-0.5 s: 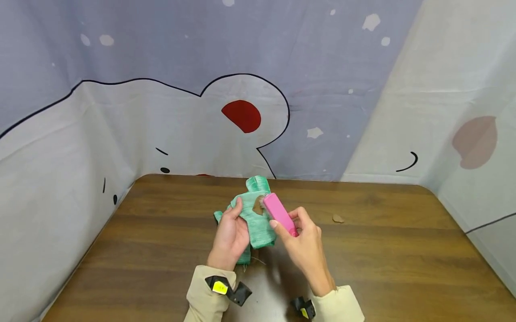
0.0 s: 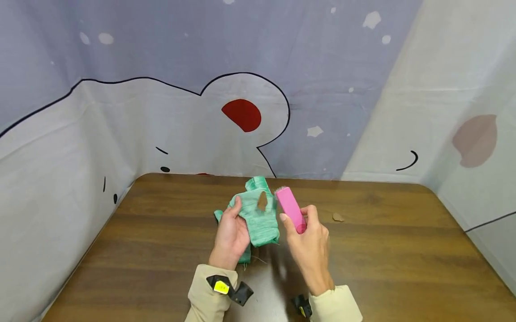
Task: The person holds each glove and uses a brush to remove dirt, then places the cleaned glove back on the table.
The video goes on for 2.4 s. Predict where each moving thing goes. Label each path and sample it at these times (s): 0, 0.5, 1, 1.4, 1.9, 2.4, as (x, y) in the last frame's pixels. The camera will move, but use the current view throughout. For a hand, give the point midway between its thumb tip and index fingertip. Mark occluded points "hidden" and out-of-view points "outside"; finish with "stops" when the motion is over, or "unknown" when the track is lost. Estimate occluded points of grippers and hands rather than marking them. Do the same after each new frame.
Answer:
green knit glove: (257, 214) (255, 212) (251, 204) (255, 205) (247, 205) (242, 207)
pink brush with white bristles: (293, 216) (281, 217) (274, 225) (291, 218) (272, 224) (281, 224)
dry brown leaf: (262, 202) (251, 220) (250, 218) (258, 216) (249, 219) (253, 217)
left hand: (241, 195) (243, 198) (238, 196) (243, 195) (240, 196) (226, 195)
right hand: (289, 215) (277, 218) (272, 226) (284, 217) (268, 225) (275, 229)

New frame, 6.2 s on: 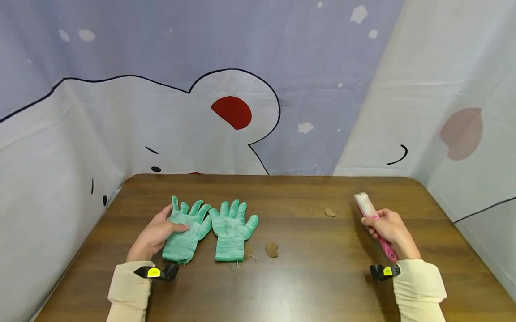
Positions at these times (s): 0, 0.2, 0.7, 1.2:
pink brush with white bristles: (375, 224) (372, 226) (362, 225) (359, 229)
left hand: (182, 213) (184, 214) (184, 219) (188, 228)

